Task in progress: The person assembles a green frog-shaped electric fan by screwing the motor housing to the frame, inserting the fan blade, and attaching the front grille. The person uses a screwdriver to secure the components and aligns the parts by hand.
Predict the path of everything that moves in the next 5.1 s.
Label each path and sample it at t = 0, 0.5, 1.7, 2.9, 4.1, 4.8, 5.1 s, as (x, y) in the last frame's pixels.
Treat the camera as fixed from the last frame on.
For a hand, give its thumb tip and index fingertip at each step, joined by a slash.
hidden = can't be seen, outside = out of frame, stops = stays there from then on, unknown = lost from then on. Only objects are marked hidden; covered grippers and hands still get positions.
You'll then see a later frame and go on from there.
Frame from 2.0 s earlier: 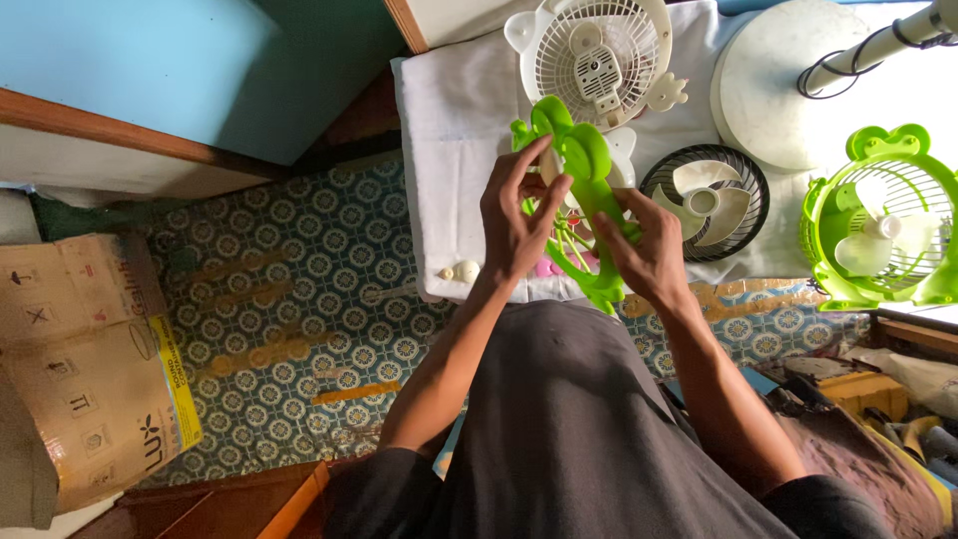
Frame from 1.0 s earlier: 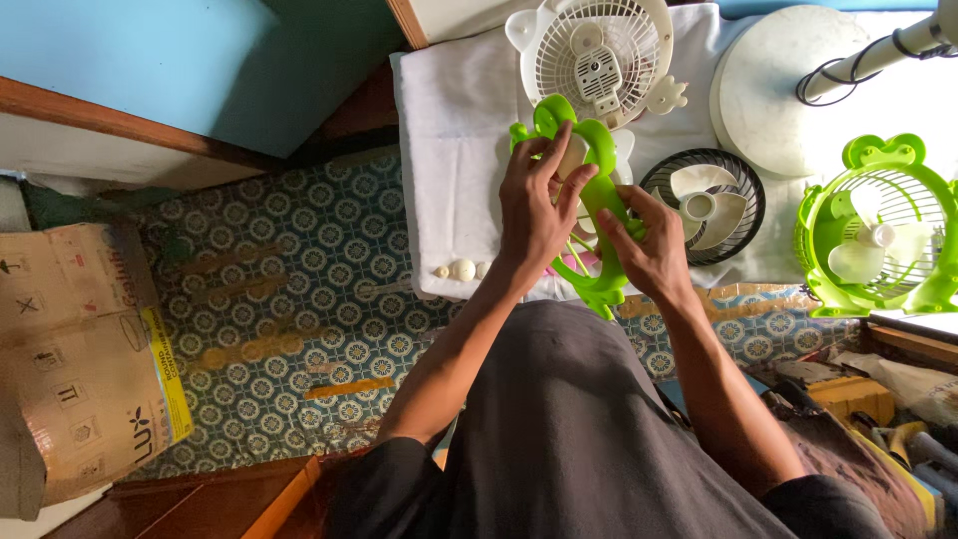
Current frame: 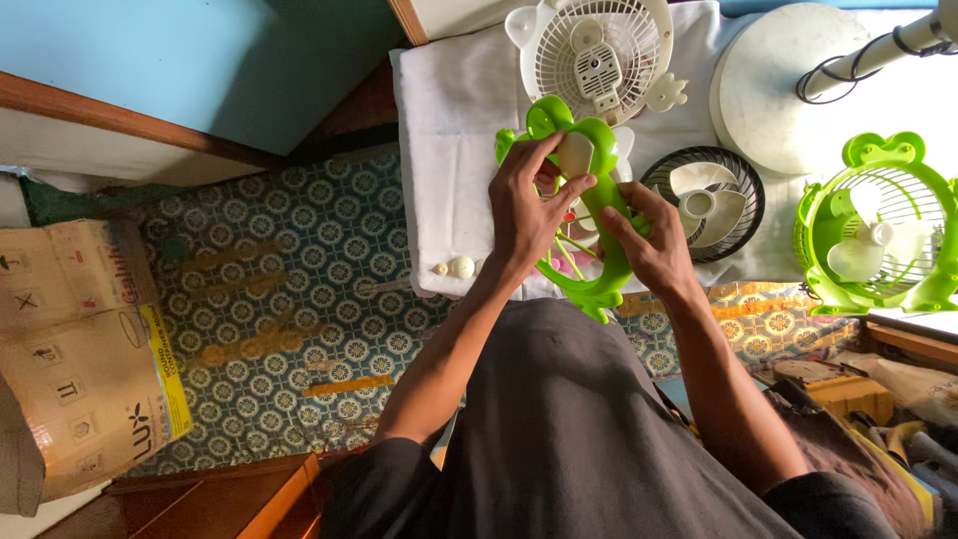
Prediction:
green frog-shaped front grille: (573, 216) (567, 222) (569, 228) (568, 229) (566, 230) (564, 239) (564, 243)
white dome-shaped frog eye cap: (573, 154) (566, 161) (557, 163) (530, 143) (536, 155) (539, 160) (538, 163)
left hand: (594, 178)/(562, 129) (580, 183)/(555, 134) (579, 179)/(553, 134) (528, 167)/(541, 107) (534, 176)/(537, 130) (547, 178)/(546, 137) (549, 182)/(546, 126)
right hand: (603, 212)/(603, 201) (598, 214)/(594, 204) (594, 210)/(590, 202) (618, 210)/(608, 204) (620, 220)/(612, 215) (633, 224)/(623, 226) (630, 227)/(623, 229)

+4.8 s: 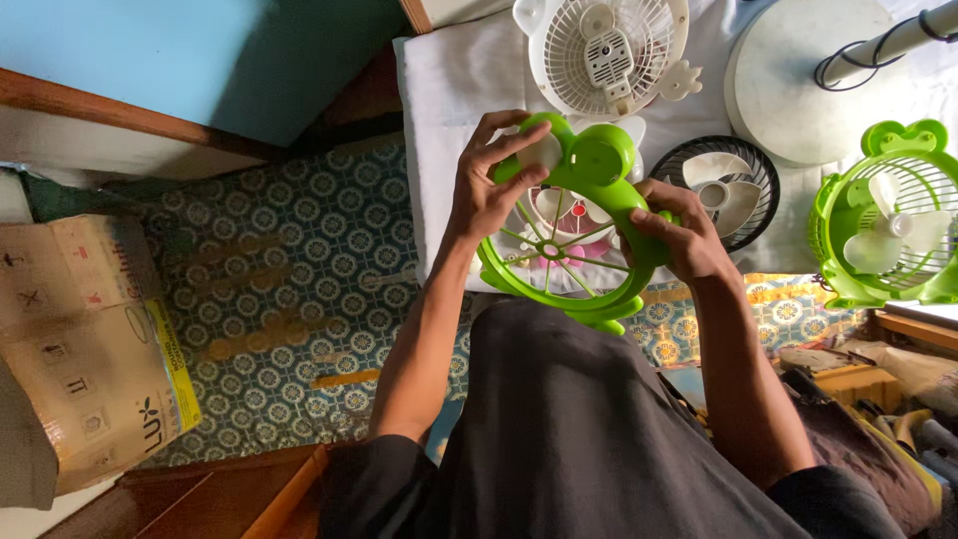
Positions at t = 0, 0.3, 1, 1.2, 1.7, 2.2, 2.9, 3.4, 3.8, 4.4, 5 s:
white dome-shaped frog eye cap: (540, 151) (539, 155) (547, 155) (547, 154) (540, 154) (532, 161) (553, 152) (560, 163) (545, 166) stops
left hand: (549, 170)/(547, 127) (550, 174)/(548, 116) (561, 175)/(549, 111) (557, 175)/(540, 117) (548, 174)/(528, 123) (550, 168)/(535, 117) (575, 171)/(546, 124) (557, 169)/(554, 128) (563, 173)/(553, 130) (559, 176)/(550, 144) (547, 166)/(551, 139)
right hand: (635, 216)/(626, 218) (633, 219)/(626, 221) (638, 215)/(627, 217) (638, 212)/(626, 216) (634, 210)/(621, 210) (630, 220)/(621, 217) (656, 207)/(639, 210) (663, 218)/(646, 217) (649, 222)/(638, 222) stops

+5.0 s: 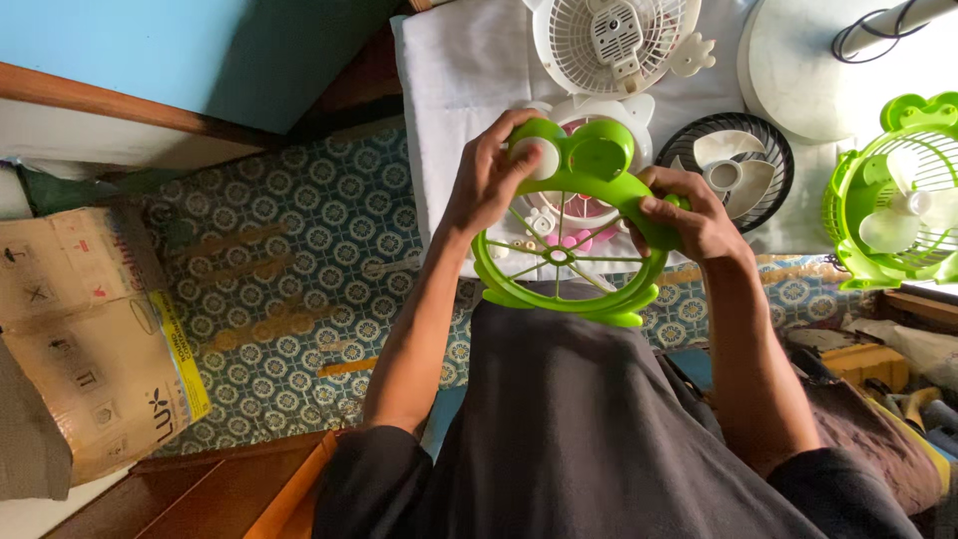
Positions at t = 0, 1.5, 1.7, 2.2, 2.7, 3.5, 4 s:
green frog-shaped front grille: (567, 231) (560, 233) (559, 229) (553, 204) (556, 199) (563, 204) (562, 204)
white dome-shaped frog eye cap: (536, 157) (530, 154) (531, 148) (535, 123) (545, 122) stops
left hand: (542, 151)/(546, 123) (545, 161)/(528, 114) (542, 155)/(525, 102) (476, 151)/(467, 123) (471, 238)/(472, 219) (478, 244)/(484, 232) (507, 204)/(507, 175)
right hand: (644, 206)/(633, 209) (630, 204)/(619, 206) (630, 199)/(618, 202) (623, 185)/(611, 180) (613, 183)/(607, 182) (616, 195)/(609, 193) (612, 193)/(603, 192)

